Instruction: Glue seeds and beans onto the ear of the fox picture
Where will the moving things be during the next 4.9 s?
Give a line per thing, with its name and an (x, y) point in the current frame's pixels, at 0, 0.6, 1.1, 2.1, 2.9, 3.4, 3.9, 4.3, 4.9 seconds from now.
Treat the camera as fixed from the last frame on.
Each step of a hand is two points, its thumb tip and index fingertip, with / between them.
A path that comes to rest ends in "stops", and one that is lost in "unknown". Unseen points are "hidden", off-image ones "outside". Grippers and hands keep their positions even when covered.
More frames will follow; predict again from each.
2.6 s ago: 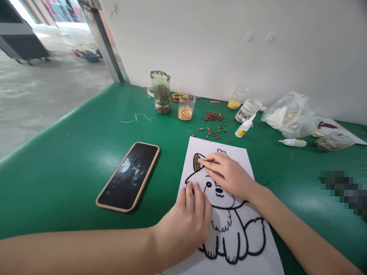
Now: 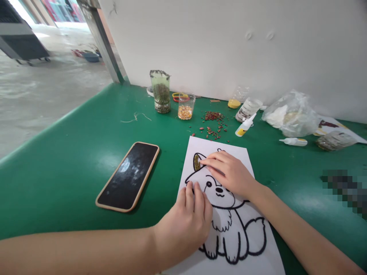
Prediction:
white glue bottle with yellow label: (244, 128) (244, 128) (244, 128) (244, 128) (244, 128) (244, 128) (245, 126) (233, 126) (211, 141)
right hand: (210, 166)/(200, 165) (210, 167)/(200, 165) (210, 167)/(198, 162) (211, 166)/(206, 164) (208, 165)/(200, 165) (215, 159)/(211, 160) (239, 132)/(252, 125) (235, 128)/(236, 128) (215, 134)/(212, 136)

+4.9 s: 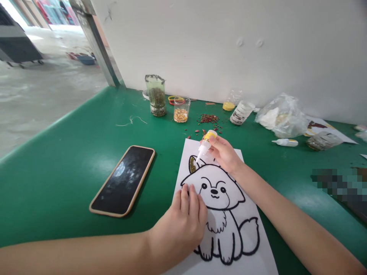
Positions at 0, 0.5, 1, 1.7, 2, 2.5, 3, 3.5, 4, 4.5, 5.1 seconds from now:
left hand: (197, 216)/(201, 197) (197, 216)/(201, 197) (198, 216)/(202, 197) (199, 215)/(201, 197) (192, 211)/(199, 199) (211, 147)/(211, 143) stops
right hand: (209, 137)/(207, 138) (204, 140)/(205, 141) stops

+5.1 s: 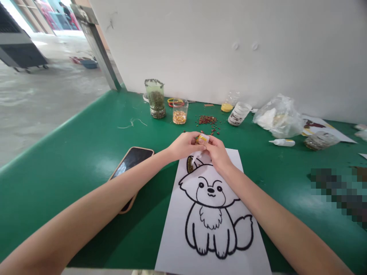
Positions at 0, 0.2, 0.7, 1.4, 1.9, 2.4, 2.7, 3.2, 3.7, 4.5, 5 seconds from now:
white glue bottle with yellow label: (201, 144) (201, 144) (202, 142) (203, 141) (204, 141) (205, 140) (206, 139) (206, 140) (206, 142) (247, 133) (242, 133)
paper with fox drawing: (212, 204) (212, 204) (212, 204) (212, 204) (212, 204) (212, 204) (212, 204) (212, 204) (212, 204) (217, 207) (214, 214)
left hand: (205, 148)/(206, 144) (205, 148)/(206, 144) (206, 147)/(208, 143) (207, 146)/(209, 142) (208, 145)/(209, 142) (208, 146)/(210, 140) (208, 145)/(212, 139) (208, 149)/(213, 138) (205, 154)/(213, 136) (204, 211)/(213, 192) (207, 228)/(211, 206)
right hand: (199, 139)/(201, 141) (199, 139)/(201, 141) (200, 138)/(202, 141) (202, 138)/(204, 141) (203, 137)/(206, 141) (204, 137)/(206, 140) (204, 136)/(207, 140) (202, 138)/(206, 141) (200, 142)/(204, 144) (244, 131)/(243, 133) (233, 137)/(236, 135)

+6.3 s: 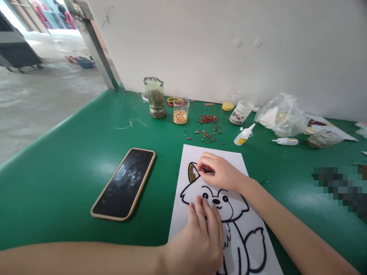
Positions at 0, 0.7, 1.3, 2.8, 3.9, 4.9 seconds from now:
right hand: (203, 171)/(201, 173) (200, 171)/(198, 173) (197, 170)/(197, 174) (221, 146)/(215, 145) (217, 143)/(211, 142) (203, 165)/(199, 168)

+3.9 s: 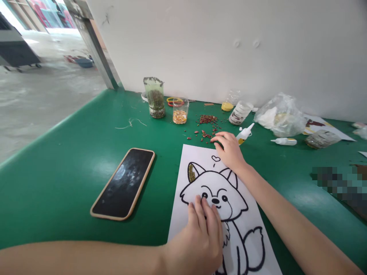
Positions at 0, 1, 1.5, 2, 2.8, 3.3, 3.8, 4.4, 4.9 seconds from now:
right hand: (217, 143)/(210, 142) (202, 164)/(199, 168) (207, 168)/(205, 168) (209, 159)/(207, 161) (204, 164)/(203, 169) (203, 167)/(204, 168) (201, 167)/(200, 171) stops

